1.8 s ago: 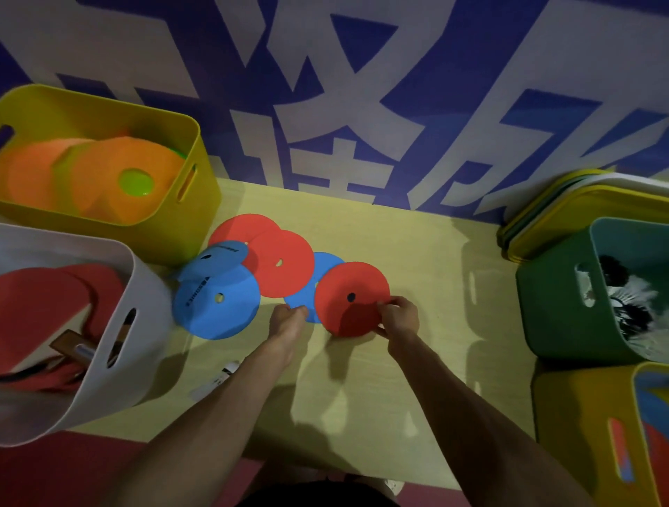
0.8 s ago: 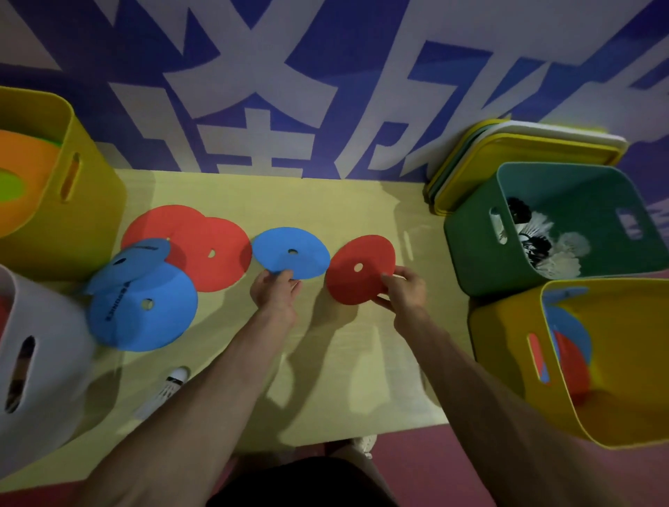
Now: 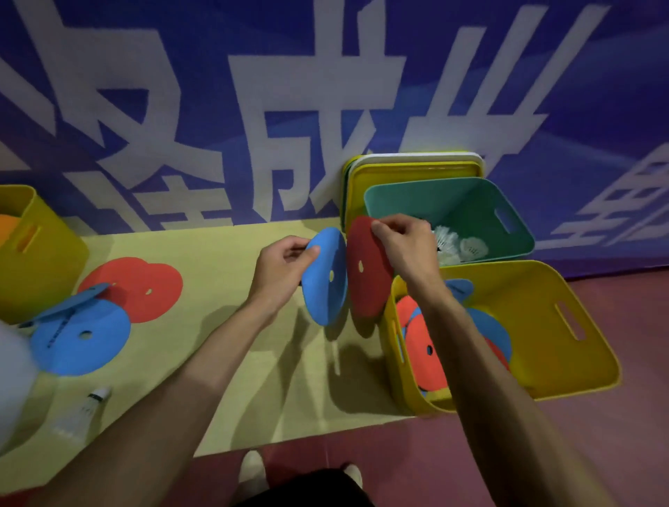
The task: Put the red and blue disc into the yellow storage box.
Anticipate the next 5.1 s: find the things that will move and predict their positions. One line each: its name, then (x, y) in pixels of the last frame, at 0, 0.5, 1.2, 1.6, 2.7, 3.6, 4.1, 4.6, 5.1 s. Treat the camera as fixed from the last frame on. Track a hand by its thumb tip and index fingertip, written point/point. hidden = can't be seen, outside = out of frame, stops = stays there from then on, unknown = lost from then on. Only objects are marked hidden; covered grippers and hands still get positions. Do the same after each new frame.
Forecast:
red disc: (366, 268) (502, 305) (468, 346) stops
blue disc: (326, 276) (451, 304) (425, 337) (425, 337) (425, 337) (425, 337) (425, 337) (425, 337) hidden
blue disc with black lettering: (82, 337) (82, 337) (82, 337) (82, 337) (99, 336) (118, 303) (247, 264) (431, 289) (438, 350)
blue disc with black lettering: (71, 302) (71, 302) (71, 302) (71, 302) (71, 302) (128, 240) (305, 216) (510, 295) (480, 335)
left hand: (316, 246)/(319, 245) (465, 273)/(464, 271) (397, 299)/(409, 289) (267, 289)/(276, 271) (67, 342)/(56, 347) (94, 299)/(96, 292) (233, 246)/(235, 242) (409, 256)/(412, 254) (414, 298)/(431, 294)
right hand: (374, 221)/(370, 228) (549, 260)/(535, 268) (459, 307)/(450, 314) (312, 279)/(304, 280) (106, 294)/(102, 301) (146, 233)/(149, 231) (321, 183)/(318, 195) (514, 230)/(514, 248) (469, 280)/(472, 291)

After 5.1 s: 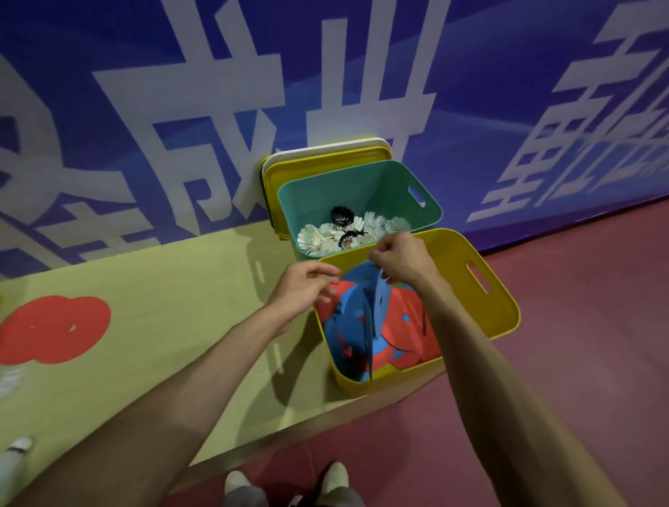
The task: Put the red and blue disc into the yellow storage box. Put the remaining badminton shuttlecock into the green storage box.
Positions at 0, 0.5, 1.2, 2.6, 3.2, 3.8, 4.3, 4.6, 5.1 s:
blue disc with black lettering: (379, 303) (306, 289) (306, 289) (306, 289) (306, 289) (306, 289) hidden hidden hidden
red disc: (73, 328) (73, 328) (74, 327) (215, 312) (244, 264) (406, 249) (385, 317) stops
stacked red discs: (31, 327) (31, 327) (33, 325) (160, 310) (189, 270) (357, 273) (355, 333) stops
left hand: (325, 281)/(339, 274) (145, 295)/(155, 283) (8, 325)/(13, 325) (102, 324)/(104, 317) (141, 267)/(137, 258) (327, 253)/(332, 241) (342, 287)/(346, 271) (258, 267)/(255, 250) (8, 386)/(10, 372)
right hand: (374, 255)/(375, 264) (180, 278)/(184, 283) (85, 323)/(110, 306) (195, 312)/(211, 308) (240, 234)/(243, 231) (417, 214)/(409, 224) (393, 267)/(388, 267) (291, 255)/(290, 259) (89, 336)/(104, 325)

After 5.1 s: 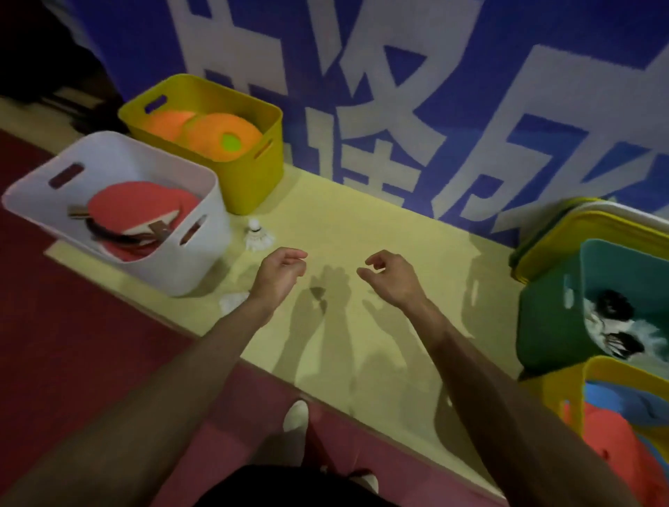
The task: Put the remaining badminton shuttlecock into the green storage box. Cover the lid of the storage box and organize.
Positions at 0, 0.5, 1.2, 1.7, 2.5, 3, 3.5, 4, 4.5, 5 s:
white shuttlecock with black band: (234, 303) (250, 297) (249, 279) (317, 264) (588, 258) (631, 333) (578, 314) stops
white feather shuttlecock: (257, 236) (257, 236) (264, 244) (356, 265) (641, 278) outside hidden hidden hidden hidden
yellow lid: (585, 232) (585, 232) (585, 232) (585, 232) (585, 232) (585, 232) (585, 232) (585, 232) (603, 259) (597, 261)
left hand: (302, 266)/(308, 258) (252, 306)/(246, 283) (250, 275)/(246, 272) (314, 257)/(309, 253) (605, 266)/(587, 252) outside/(668, 292) (610, 256)/(612, 252) (598, 229)/(594, 219) (588, 229)/(578, 216) (582, 225)/(580, 219)
right hand: (360, 268)/(366, 263) (289, 272)/(297, 261) (271, 241)/(259, 229) (363, 257)/(362, 248) outside outside outside outside outside outside/(667, 239)

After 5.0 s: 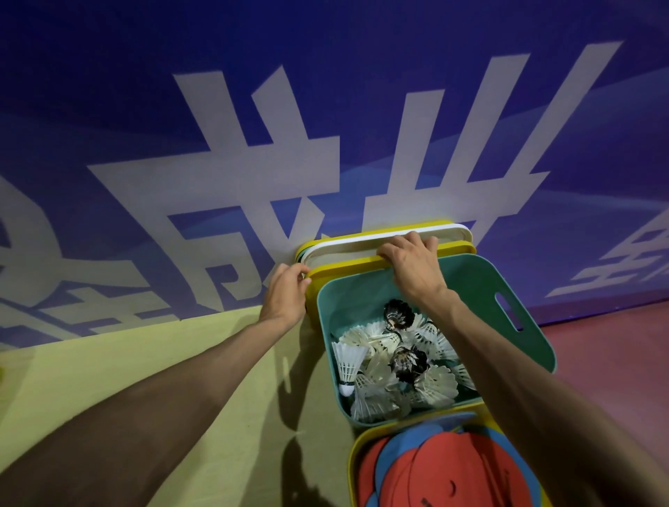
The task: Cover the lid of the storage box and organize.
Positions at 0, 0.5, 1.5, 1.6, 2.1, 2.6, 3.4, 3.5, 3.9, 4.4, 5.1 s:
yellow lid: (376, 266) (350, 251) (133, 318) (127, 314) (39, 334) outside outside outside outside (8, 345) (12, 343)
left hand: (308, 275)/(308, 266) (248, 248)/(251, 250) outside outside outside outside outside outside outside outside outside
right hand: (395, 256)/(378, 247) (356, 233)/(342, 220) (92, 349)/(107, 326) (95, 343)/(117, 303) outside/(30, 367) outside outside outside outside outside outside

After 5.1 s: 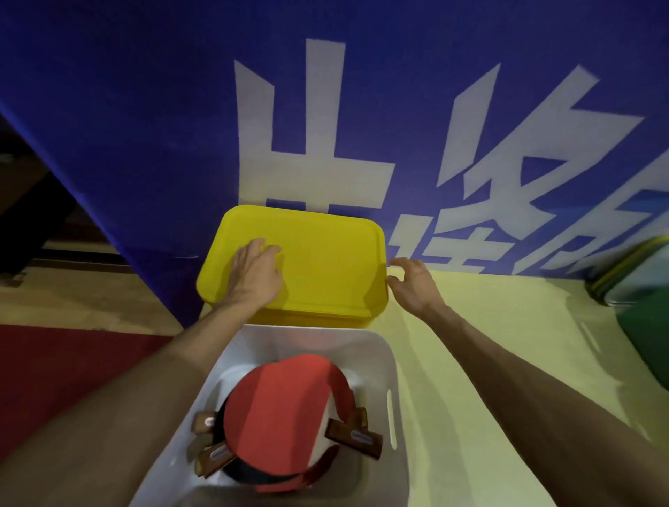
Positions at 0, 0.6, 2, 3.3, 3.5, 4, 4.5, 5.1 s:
yellow lid: (298, 261) (274, 247) stops
white lid: (643, 277) (643, 277) outside (637, 294) (570, 315) (568, 317) (470, 364) (327, 424)
left hand: (271, 268)/(275, 248) (585, 294)/(589, 285) outside (594, 289)/(589, 292) (563, 316)/(541, 306) (474, 338)/(471, 320) (353, 378)/(343, 352) (181, 459)/(169, 436)
right hand: (389, 275)/(391, 260) (634, 297)/(614, 293) outside (636, 288)/(629, 293) (620, 316)/(610, 332) outside/(650, 343) (564, 341)/(551, 346) (433, 408)/(439, 359)

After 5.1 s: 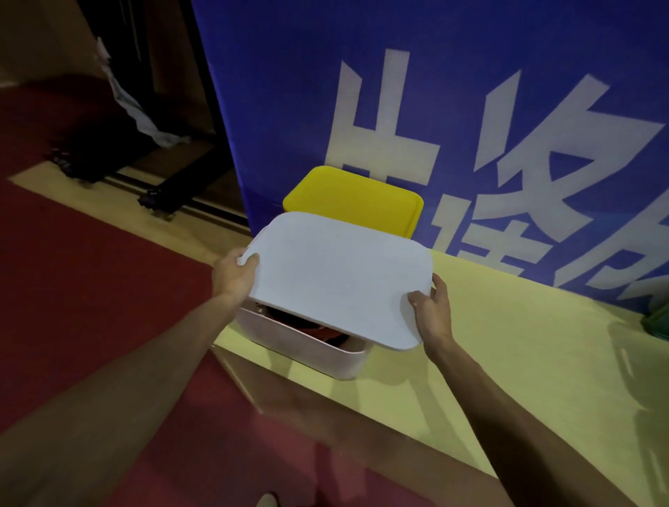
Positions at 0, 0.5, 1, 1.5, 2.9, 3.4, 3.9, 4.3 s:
white lid: (337, 277) (311, 282) (314, 281) (315, 278) (316, 284) (314, 282) (308, 280) (308, 280)
left hand: (255, 253)/(251, 249) (230, 257)/(235, 254) (230, 260)/(240, 263) (230, 258)/(236, 263) (233, 262)/(235, 268) (263, 277)/(269, 260) (368, 277)/(376, 263) (582, 313)/(577, 295)
right hand: (411, 295)/(429, 273) (372, 301)/(396, 288) (363, 292)/(387, 282) (372, 306)/(389, 289) (373, 305)/(390, 300) (374, 308)/(395, 304) (450, 322)/(446, 311) outside/(658, 358)

